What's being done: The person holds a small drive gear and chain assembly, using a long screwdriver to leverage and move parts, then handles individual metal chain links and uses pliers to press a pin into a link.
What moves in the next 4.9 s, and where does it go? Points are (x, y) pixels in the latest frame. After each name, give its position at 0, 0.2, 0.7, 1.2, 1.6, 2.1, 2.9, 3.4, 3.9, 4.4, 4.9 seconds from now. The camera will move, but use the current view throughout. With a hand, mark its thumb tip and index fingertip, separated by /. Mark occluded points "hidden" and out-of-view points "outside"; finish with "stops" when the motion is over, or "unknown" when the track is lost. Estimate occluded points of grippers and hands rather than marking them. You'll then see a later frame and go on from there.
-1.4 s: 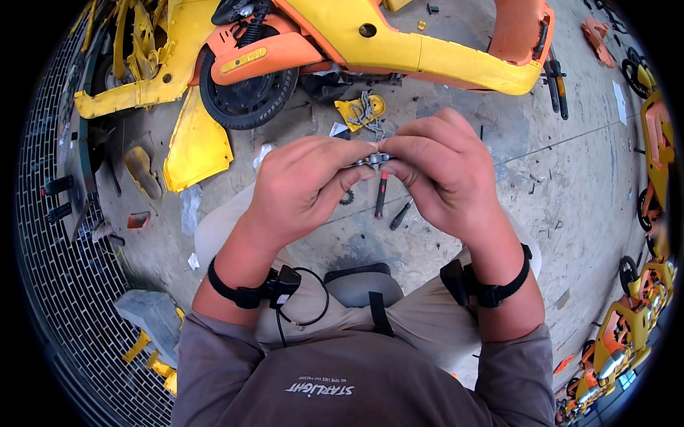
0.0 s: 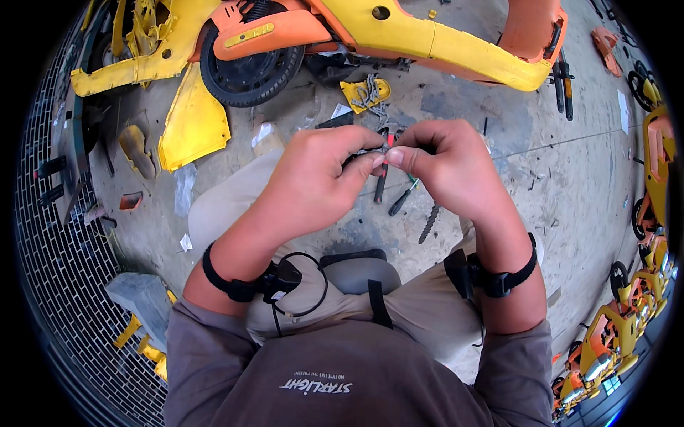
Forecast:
metal roller chain: (383, 153) (382, 154) (383, 141) (397, 150) (331, 131) (330, 127) (339, 121) (358, 116) (385, 107) (375, 110) (370, 114)
green and yellow handled pliers: hidden hidden (414, 178) (414, 178) (414, 178) (393, 123) (354, 142) (379, 253) (369, 168) (388, 150) (391, 153)
left hand: (371, 161)/(376, 150) (373, 161)/(377, 150) (382, 156)/(377, 148) (378, 142)/(372, 130) (322, 121)/(311, 123) (289, 113)/(288, 132) (300, 104)/(302, 120) (325, 97)/(326, 117) (332, 93)/(335, 109) (350, 119)/(351, 120) (348, 134)/(351, 128)
right hand: (394, 158)/(401, 161) (391, 157)/(399, 163) (389, 148)/(393, 153) (405, 111)/(396, 111) (411, 169)/(421, 168) (410, 180)/(424, 170) (425, 165)/(421, 147) (400, 227)/(395, 179) (373, 226)/(367, 178) (390, 203)/(380, 153) (408, 206)/(389, 155)

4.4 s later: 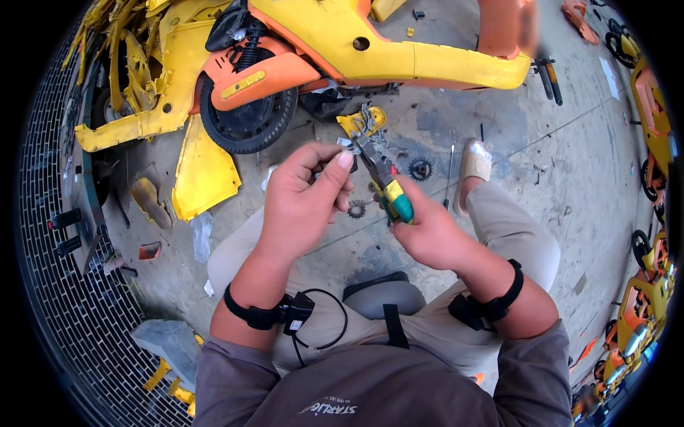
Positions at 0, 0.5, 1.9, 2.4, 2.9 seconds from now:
metal roller chain: (369, 145) (366, 149) (353, 154) (359, 160) (367, 149)
green and yellow handled pliers: (386, 181) (390, 182) (366, 190) (364, 197) (372, 186)
left hand: (348, 158)/(350, 158) (348, 172)/(351, 165) (345, 174)/(341, 166) (349, 176)/(346, 172) (347, 168)/(354, 171)
right hand: (399, 227)/(383, 182) (416, 228)/(391, 183) (395, 227)/(374, 180) (398, 223)/(379, 173) (389, 214)/(384, 167)

